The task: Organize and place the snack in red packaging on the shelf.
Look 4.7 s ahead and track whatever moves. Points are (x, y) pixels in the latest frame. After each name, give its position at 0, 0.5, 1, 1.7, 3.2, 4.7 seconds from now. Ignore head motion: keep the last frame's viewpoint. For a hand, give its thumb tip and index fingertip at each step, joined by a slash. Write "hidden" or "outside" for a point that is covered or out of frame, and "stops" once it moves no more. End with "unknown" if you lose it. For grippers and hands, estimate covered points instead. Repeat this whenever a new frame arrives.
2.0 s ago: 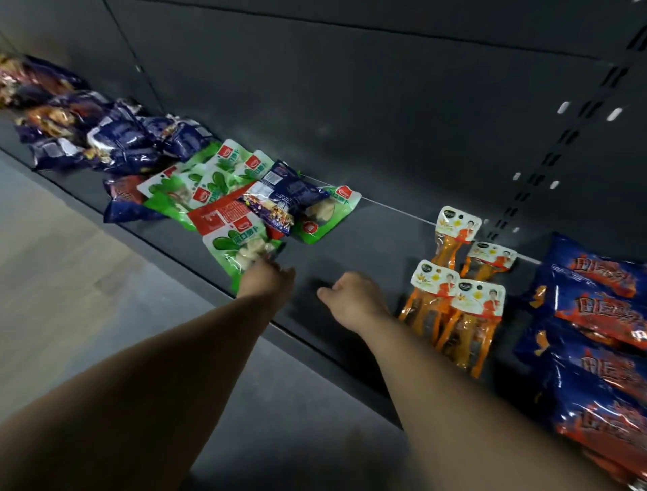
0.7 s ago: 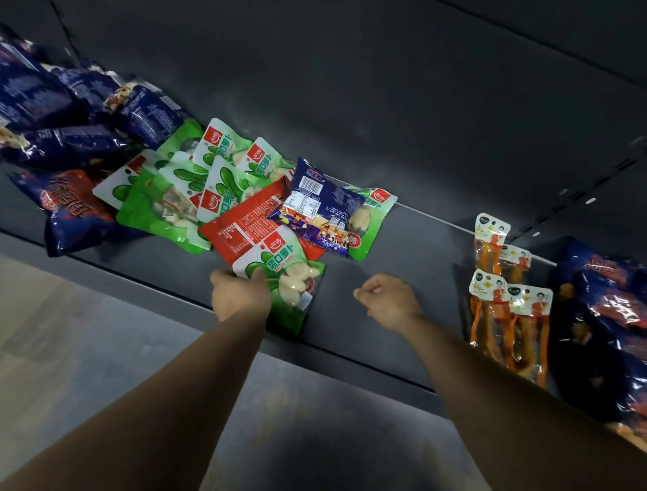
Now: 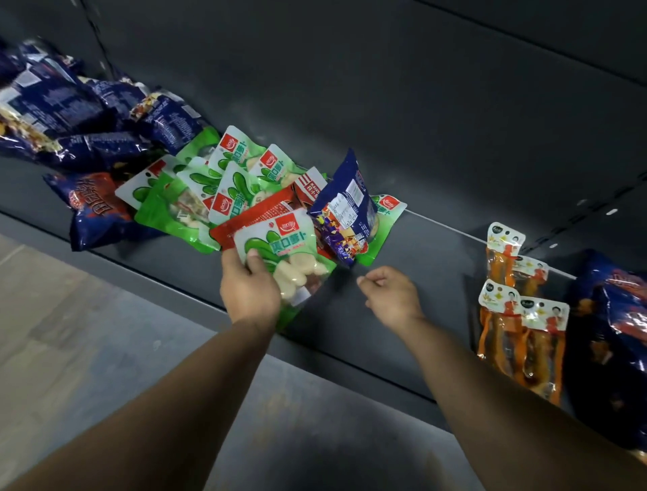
green radish snack pouch: (285, 261) (319, 235) (401, 268) (454, 278) (455, 296) (461, 293)
green radish snack pouch: (380, 225) (380, 225) (380, 225) (380, 225) (380, 225) (410, 268)
dark blue snack bag: (345, 211) (345, 211) (345, 211) (345, 211) (348, 235) (304, 199)
flat red snack pouch: (258, 214) (258, 214) (258, 214) (258, 214) (258, 214) (315, 244)
left hand: (244, 247)/(242, 245) (281, 220)/(286, 218) (365, 230)/(372, 235) (439, 272)/(435, 266) (383, 289)/(388, 254) (391, 283)/(387, 241)
right hand: (354, 276)/(361, 282) (360, 241)/(355, 235) (410, 282)/(410, 268) (453, 283)/(451, 278) (457, 284)/(454, 287) (471, 275)/(456, 281)

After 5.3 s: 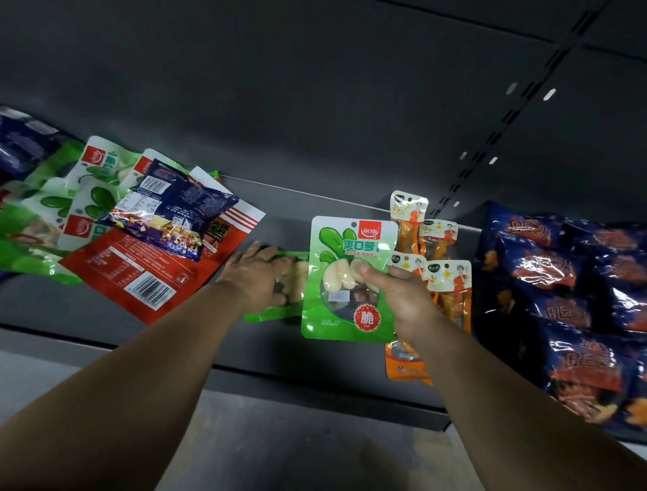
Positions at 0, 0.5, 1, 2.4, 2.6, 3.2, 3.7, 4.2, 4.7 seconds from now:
green radish snack pouch: (350, 278) (326, 271) (209, 271) (207, 282) (204, 272) (260, 210) (258, 213) (257, 225) (270, 226)
green radish snack pouch: (287, 284) (263, 290) (263, 290) (257, 333) (265, 310) (230, 343) (230, 336) (212, 331) (225, 307)
left hand: (289, 296)/(294, 251) (330, 250)/(317, 262) (206, 259)/(198, 261) (199, 266)/(194, 269) (198, 259)/(198, 267) (267, 250)/(271, 258) (266, 270)/(259, 257) (258, 279)/(259, 268) (273, 288)/(268, 268)
right hand: (354, 264)/(357, 267) (327, 255)/(331, 257) (312, 233)/(313, 232) (295, 292)/(310, 292) (317, 270)/(325, 271) (293, 272)/(295, 262) (282, 275)/(291, 272) (269, 277)/(273, 270) (279, 277)/(284, 272)

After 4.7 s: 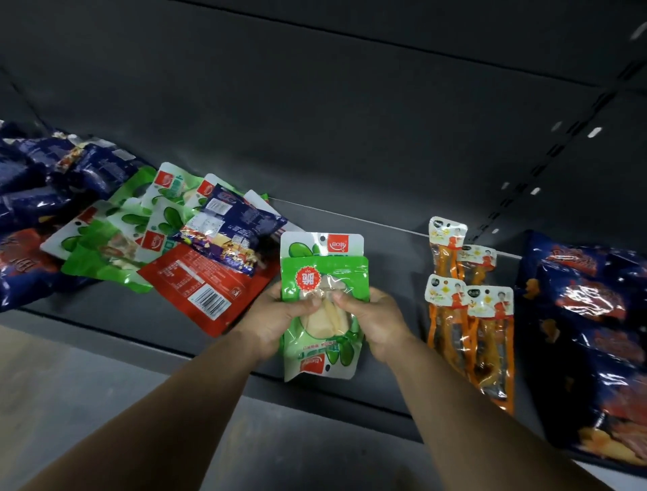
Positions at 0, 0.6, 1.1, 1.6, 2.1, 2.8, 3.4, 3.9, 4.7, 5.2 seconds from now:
green radish snack pouch: (322, 247) (520, 284) outside outside hidden hidden outside outside outside outside
green radish snack pouch: (325, 317) (475, 364) (591, 428) outside outside outside outside outside outside outside
left hand: (325, 304)/(317, 286) (479, 344)/(478, 330) (591, 393)/(581, 373) outside outside outside outside outside outside outside
right hand: (329, 295)/(332, 290) (495, 346)/(495, 343) (617, 412)/(601, 409) outside outside outside outside outside outside outside

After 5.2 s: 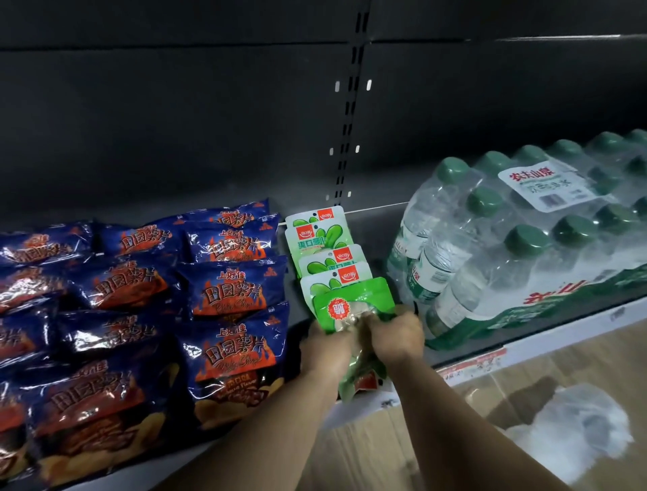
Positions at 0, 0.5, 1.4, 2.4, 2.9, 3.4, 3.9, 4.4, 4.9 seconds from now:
green radish snack pouch: (357, 332) (352, 328) (353, 329) (353, 328) (356, 321) (363, 335) (388, 373) (355, 357) (327, 312)
left hand: (356, 336)/(348, 323) (346, 330)/(337, 321) (346, 325)/(320, 317) (341, 354)/(322, 323) (346, 361)/(316, 333) (363, 371)/(315, 342) (379, 363)/(315, 294) (353, 352)/(345, 353) (322, 315)/(325, 311)
right hand: (366, 311)/(382, 320) (360, 310)/(371, 312) (365, 308)/(387, 310) (384, 318)/(387, 306) (396, 309)/(384, 299) (404, 310)/(393, 300) (381, 320)/(366, 323) (387, 284)/(382, 277) (374, 277)/(364, 290)

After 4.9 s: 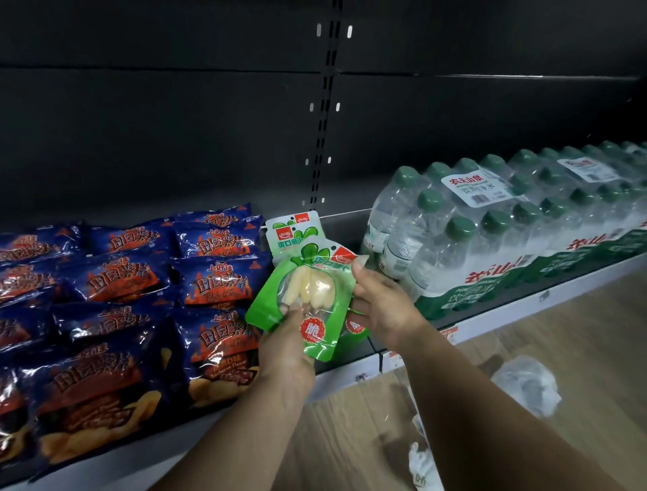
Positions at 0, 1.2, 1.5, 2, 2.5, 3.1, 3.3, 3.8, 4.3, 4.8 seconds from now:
green radish snack pouch: (307, 296) (334, 331) (332, 332) (330, 333) (326, 308) (330, 318) (329, 318) (328, 317) (334, 314) (335, 312)
left hand: (302, 299)/(305, 298) (308, 308)/(303, 301) (299, 308)/(292, 305) (297, 303)/(290, 305) (314, 306)/(292, 297) (315, 306)/(291, 282) (317, 310)/(298, 289) (321, 311)/(294, 289) (339, 322)/(322, 283) (343, 326)/(327, 278)
right hand: (346, 261)/(338, 277) (341, 293)/(362, 282) (348, 308)/(345, 297) (349, 315)/(343, 298) (352, 301)/(344, 282) (359, 310)/(350, 291) (359, 310)/(349, 292) (353, 306)/(351, 289) (360, 315)/(352, 290) (360, 313)/(351, 290)

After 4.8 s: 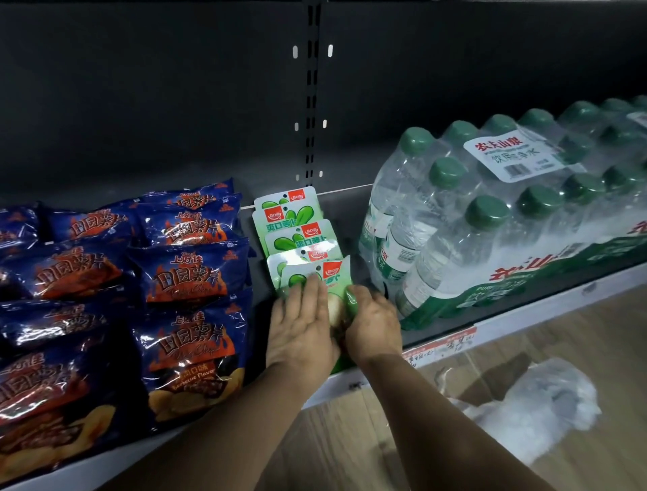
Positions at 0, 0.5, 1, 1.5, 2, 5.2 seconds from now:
green radish snack pouch: (329, 309) (320, 306) (321, 304) (319, 302) (318, 311) (322, 333)
left hand: (336, 326)/(318, 269) (346, 335)/(326, 275) (348, 340)/(325, 275) (348, 346)/(326, 274) (331, 336)/(279, 293) (102, 371)/(113, 368)
right hand: (358, 310)/(350, 281) (354, 303)/(350, 283) (333, 302)/(328, 281) (332, 316)/(332, 285) (340, 309)/(348, 284) (94, 404)/(101, 401)

